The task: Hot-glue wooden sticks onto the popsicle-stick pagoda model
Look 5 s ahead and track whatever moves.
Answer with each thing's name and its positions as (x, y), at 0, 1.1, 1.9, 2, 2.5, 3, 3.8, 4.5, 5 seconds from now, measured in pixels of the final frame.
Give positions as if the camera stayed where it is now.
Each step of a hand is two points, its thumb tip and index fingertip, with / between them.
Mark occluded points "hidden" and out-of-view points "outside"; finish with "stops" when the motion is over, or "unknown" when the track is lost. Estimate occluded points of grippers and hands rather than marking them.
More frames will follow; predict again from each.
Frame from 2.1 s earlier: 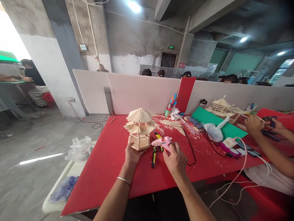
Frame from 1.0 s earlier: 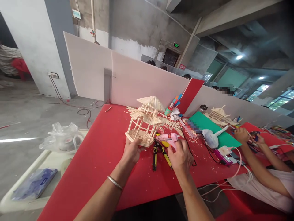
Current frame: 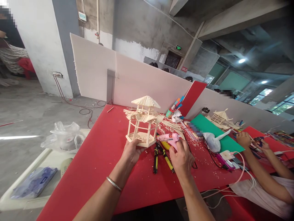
wooden stick pagoda model: (144, 121) (143, 121) (144, 122) (144, 122) (150, 122) (153, 124) (154, 123) (153, 123) (148, 123)
pink hot glue gun: (170, 139) (170, 139) (167, 139) (167, 139) (166, 137) (167, 143) stops
left hand: (142, 141)/(140, 134) (141, 141)/(139, 134) (142, 141)/(138, 133) (142, 141)/(138, 133) (143, 141)/(136, 130) (143, 142)/(135, 130) (144, 143)/(135, 129) (143, 143)/(135, 129) (142, 141)/(136, 132)
right hand: (176, 145)/(175, 142) (176, 145)/(175, 142) (173, 145)/(172, 142) (173, 145)/(172, 142) (170, 143)/(169, 139) (169, 144)/(168, 142) (168, 145)/(167, 144) stops

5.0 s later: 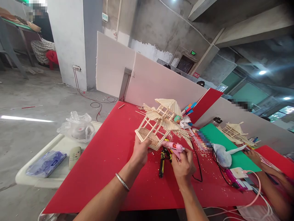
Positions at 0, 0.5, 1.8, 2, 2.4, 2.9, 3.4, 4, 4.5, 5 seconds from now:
wooden stick pagoda model: (159, 123) (155, 122) (155, 120) (155, 120) (153, 120) stops
pink hot glue gun: (175, 148) (180, 147) (182, 148) (183, 148) (182, 151) (188, 149) (183, 145) (184, 145) (189, 150) (194, 157)
left hand: (152, 141)/(146, 131) (151, 141)/(147, 133) (151, 141)/(151, 135) (151, 141)/(151, 135) (150, 140)/(150, 134) (151, 141)/(150, 134) (151, 141)/(151, 135) (151, 145)/(153, 135) (151, 144)/(152, 135) (150, 142)/(151, 136)
right hand: (177, 151)/(178, 149) (179, 150)/(180, 150) (184, 151)/(185, 146) (184, 150)/(186, 146) (184, 152)/(185, 148) (183, 151)/(187, 150) (180, 149)/(182, 149) (182, 152)/(182, 151) (189, 153)/(191, 150) (189, 157)/(192, 158)

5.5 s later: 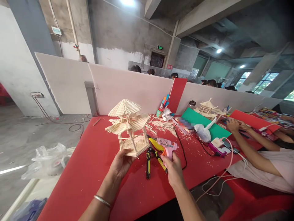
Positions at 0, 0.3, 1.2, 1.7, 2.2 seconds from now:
wooden stick pagoda model: (129, 128) (128, 126) (129, 126) (127, 127) (119, 125)
pink hot glue gun: (167, 146) (164, 150) (167, 148) (159, 143) (163, 145)
left hand: (131, 150)/(131, 144) (130, 148)/(128, 141) (132, 149)/(128, 139) (131, 150)/(130, 142) (126, 147)/(123, 142)
right hand: (161, 154)/(162, 152) (163, 155)/(164, 150) (163, 153)/(164, 152) (147, 147)/(151, 146) (152, 147)/(153, 148)

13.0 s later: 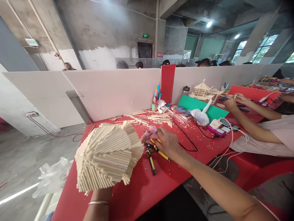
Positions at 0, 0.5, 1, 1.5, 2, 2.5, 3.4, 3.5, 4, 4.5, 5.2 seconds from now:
wooden stick pagoda model: hidden (114, 138) (121, 133) (125, 132) (130, 133) (132, 133) (132, 133) (132, 133) (132, 133) (131, 133) (128, 136)
pink hot glue gun: (150, 134) (149, 133) (146, 138) (147, 139) (150, 140) (151, 140) stops
right hand: (155, 138)/(155, 133) (150, 137)/(154, 136) (148, 142)/(149, 138) (150, 142)/(151, 141) (152, 143)/(152, 139) (152, 144)/(153, 141) stops

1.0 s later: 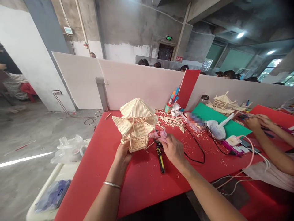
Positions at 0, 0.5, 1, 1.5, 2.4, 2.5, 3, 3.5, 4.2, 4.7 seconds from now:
wooden stick pagoda model: (136, 125) (140, 124) (146, 126) (147, 127) (148, 127) (148, 127) (147, 127) (147, 127) (143, 129) (140, 127)
pink hot glue gun: (159, 135) (159, 136) (162, 138) (163, 139) (164, 139) (164, 139) (162, 140) (162, 140) stops
right hand: (161, 139)/(163, 136) (162, 140)/(163, 139) (164, 142)/(164, 138) (163, 142)/(164, 140) (164, 143)/(164, 141) (164, 143)/(164, 141) (162, 143)/(163, 141) (161, 144)/(163, 140) stops

